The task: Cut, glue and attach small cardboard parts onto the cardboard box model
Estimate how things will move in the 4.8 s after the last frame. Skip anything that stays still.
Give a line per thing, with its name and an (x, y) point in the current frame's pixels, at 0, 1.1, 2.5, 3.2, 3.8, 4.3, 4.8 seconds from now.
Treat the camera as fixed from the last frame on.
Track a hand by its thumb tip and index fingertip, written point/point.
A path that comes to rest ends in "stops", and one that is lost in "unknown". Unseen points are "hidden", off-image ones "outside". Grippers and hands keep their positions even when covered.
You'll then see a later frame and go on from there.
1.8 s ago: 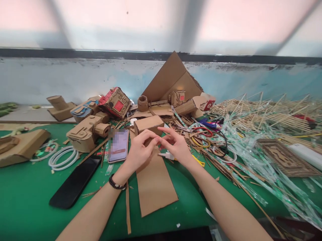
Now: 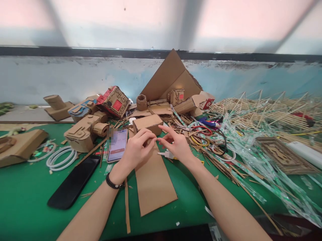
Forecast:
left hand: (154, 139)/(155, 140) (157, 138)/(157, 139) (158, 144)/(156, 144) (160, 142)/(158, 145) (160, 138)/(157, 136) (160, 140)/(156, 140) (160, 142)/(157, 142)
right hand: (159, 140)/(158, 127) (160, 139)/(160, 126) (159, 144)/(155, 130) (158, 145)/(156, 126) (161, 137)/(163, 122) (161, 139)/(160, 125) (161, 141)/(158, 128)

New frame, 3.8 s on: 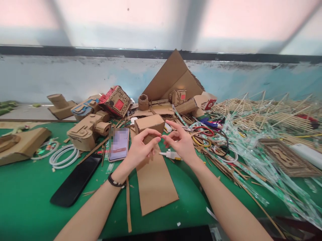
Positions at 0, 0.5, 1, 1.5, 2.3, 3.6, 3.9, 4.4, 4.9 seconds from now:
left hand: (162, 137)/(159, 136) (162, 139)/(158, 140) (161, 142)/(159, 142) (158, 147)/(159, 148) (164, 150)/(159, 150) (162, 142)/(161, 141) (162, 142)/(160, 141) (161, 141)/(159, 141) (163, 143)/(158, 143)
right hand: (163, 137)/(165, 122) (163, 139)/(162, 125) (163, 141)/(160, 128) (163, 144)/(158, 131) (161, 148)/(158, 130) (163, 140)/(160, 126) (164, 140)/(160, 126) (163, 141)/(160, 126) (162, 144)/(156, 131)

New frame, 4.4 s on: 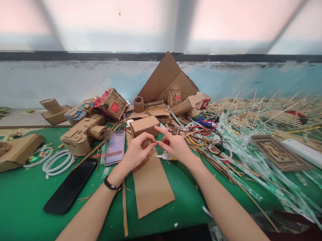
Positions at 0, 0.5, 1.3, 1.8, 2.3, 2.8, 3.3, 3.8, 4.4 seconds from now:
left hand: (156, 142)/(155, 143) (159, 144)/(153, 145) (158, 145)/(156, 151) (160, 144)/(155, 146) (160, 145)/(155, 145) (159, 145)/(154, 147) (158, 144)/(156, 147) stops
right hand: (159, 142)/(155, 128) (158, 145)/(151, 133) (155, 146)/(148, 133) (156, 147)/(149, 134) (156, 148)/(150, 133) (156, 148)/(149, 133) (154, 146)/(148, 134) (155, 143)/(149, 134) (156, 143)/(149, 134)

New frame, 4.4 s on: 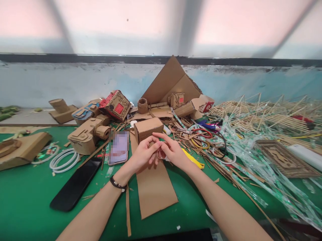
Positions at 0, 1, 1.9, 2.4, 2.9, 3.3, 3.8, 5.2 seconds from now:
left hand: (163, 142)/(160, 146) (163, 145)/(159, 148) (164, 142)/(160, 146) (164, 144)/(159, 148) (163, 143)/(163, 148) (163, 142)/(163, 148) (155, 135)/(153, 140) (158, 136)/(157, 135)
right hand: (160, 145)/(153, 135) (159, 148)/(155, 134) (160, 144)/(154, 135) (160, 147)/(154, 136) (160, 146)/(153, 141) (159, 144)/(153, 142) (175, 131)/(171, 129) (160, 139)/(155, 135)

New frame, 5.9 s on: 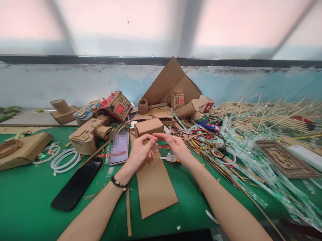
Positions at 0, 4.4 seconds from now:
right hand: (164, 136)/(154, 136) (156, 145)/(156, 132)

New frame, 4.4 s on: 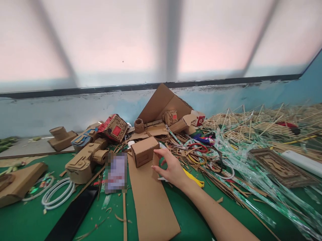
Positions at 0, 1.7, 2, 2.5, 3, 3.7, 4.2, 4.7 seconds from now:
small brown cardboard piece: (155, 165) (156, 162) (159, 154) (159, 155) (165, 160) hidden hidden hidden
right hand: (154, 166)/(153, 152) (155, 165)/(155, 151) (157, 161)/(159, 147) (158, 160)/(158, 147) (164, 151)/(162, 154) (164, 154)/(161, 156) (167, 154)/(165, 158) (173, 148)/(171, 148)

